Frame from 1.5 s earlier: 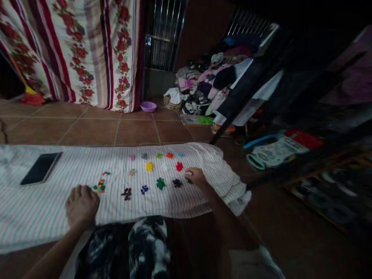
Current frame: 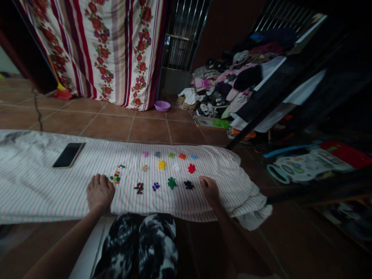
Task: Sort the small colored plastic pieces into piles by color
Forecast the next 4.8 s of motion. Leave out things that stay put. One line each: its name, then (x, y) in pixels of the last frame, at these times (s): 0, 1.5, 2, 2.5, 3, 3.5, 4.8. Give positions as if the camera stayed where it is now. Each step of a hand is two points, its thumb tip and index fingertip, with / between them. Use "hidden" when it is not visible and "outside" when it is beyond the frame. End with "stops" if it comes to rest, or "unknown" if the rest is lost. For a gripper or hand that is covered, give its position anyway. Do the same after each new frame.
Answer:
small orange plastic piece: (118, 168) (120, 166) (119, 165) (128, 163) (157, 163) (178, 164) (187, 156)
right hand: (202, 180)/(199, 179) (121, 167)/(119, 166) (120, 166)/(119, 167) (127, 165)/(125, 163) (156, 164)/(155, 164) (177, 166)/(176, 164) (188, 157)/(185, 157)

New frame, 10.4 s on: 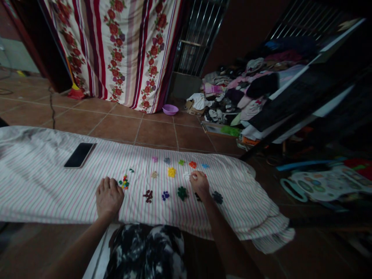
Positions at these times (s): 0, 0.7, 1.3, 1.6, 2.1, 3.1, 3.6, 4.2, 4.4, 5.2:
right hand: (192, 176)/(190, 176) (188, 177)/(186, 176) (187, 175)/(183, 173) (167, 175)/(163, 174) (133, 184)/(128, 182) (133, 179)/(128, 177) (128, 181)/(124, 180) stops

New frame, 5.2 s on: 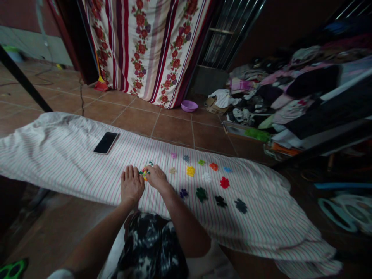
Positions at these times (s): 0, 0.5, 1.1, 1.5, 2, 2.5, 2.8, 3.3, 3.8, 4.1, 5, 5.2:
small yellow plastic piece: (145, 174) (145, 173) (155, 167) (184, 163) (190, 170) hidden hidden hidden hidden hidden hidden hidden
small yellow plastic piece: hidden hidden hidden hidden hidden hidden hidden (146, 180) (146, 177) (146, 174) (185, 164) (198, 158)
right hand: (147, 173)/(145, 171) (147, 173)/(145, 173) (156, 169)/(154, 169) (186, 167)/(183, 164) (192, 172)/(188, 169) (190, 170)/(185, 167) (173, 170)/(167, 168) (146, 181)/(144, 178) (147, 177)/(144, 175) (147, 175)/(145, 173) (186, 166)/(183, 162) (199, 161)/(195, 158)

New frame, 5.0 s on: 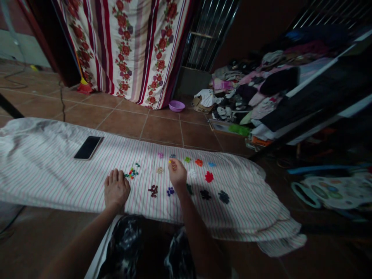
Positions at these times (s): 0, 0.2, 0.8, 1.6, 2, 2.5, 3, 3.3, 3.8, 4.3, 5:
small yellow plastic piece: (170, 162) (182, 156) (178, 165) (177, 166) hidden hidden hidden hidden hidden hidden hidden
small green plastic piece: hidden hidden hidden hidden hidden hidden hidden hidden hidden (139, 170) (179, 174)
right hand: (171, 164)/(168, 160) (183, 158)/(180, 155) (180, 166)/(176, 165) (181, 166)/(176, 164) (172, 164)/(166, 162) (139, 174)/(136, 171) (137, 175)/(136, 173) (137, 173)/(136, 174) (138, 173)/(137, 173) (140, 172)/(138, 172) (182, 175)/(178, 175)

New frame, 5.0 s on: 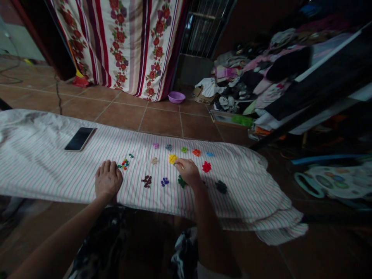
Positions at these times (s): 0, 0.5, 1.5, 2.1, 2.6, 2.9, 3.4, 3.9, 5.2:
small green plastic piece: (175, 164) (185, 173) hidden hidden hidden hidden hidden hidden hidden
bunch of mixed-color plastic pieces: (124, 164) (124, 164) (124, 164) (128, 162) (133, 162) (136, 161) (141, 160) (138, 164) hidden
left hand: (118, 170)/(116, 163) (117, 170)/(116, 164) (117, 170)/(115, 163) (131, 167)/(125, 155) (134, 163)/(139, 158) (136, 166)/(144, 158) (137, 162)/(138, 153) (139, 169)/(139, 157) (143, 164)/(146, 160)
right hand: (177, 165)/(174, 165) (188, 173)/(184, 173) (186, 168)/(181, 167) (160, 160)/(156, 161) (144, 159)/(140, 159) (149, 155)/(145, 155) (148, 160)/(144, 160) (142, 162)/(140, 162) (193, 178)/(187, 175)

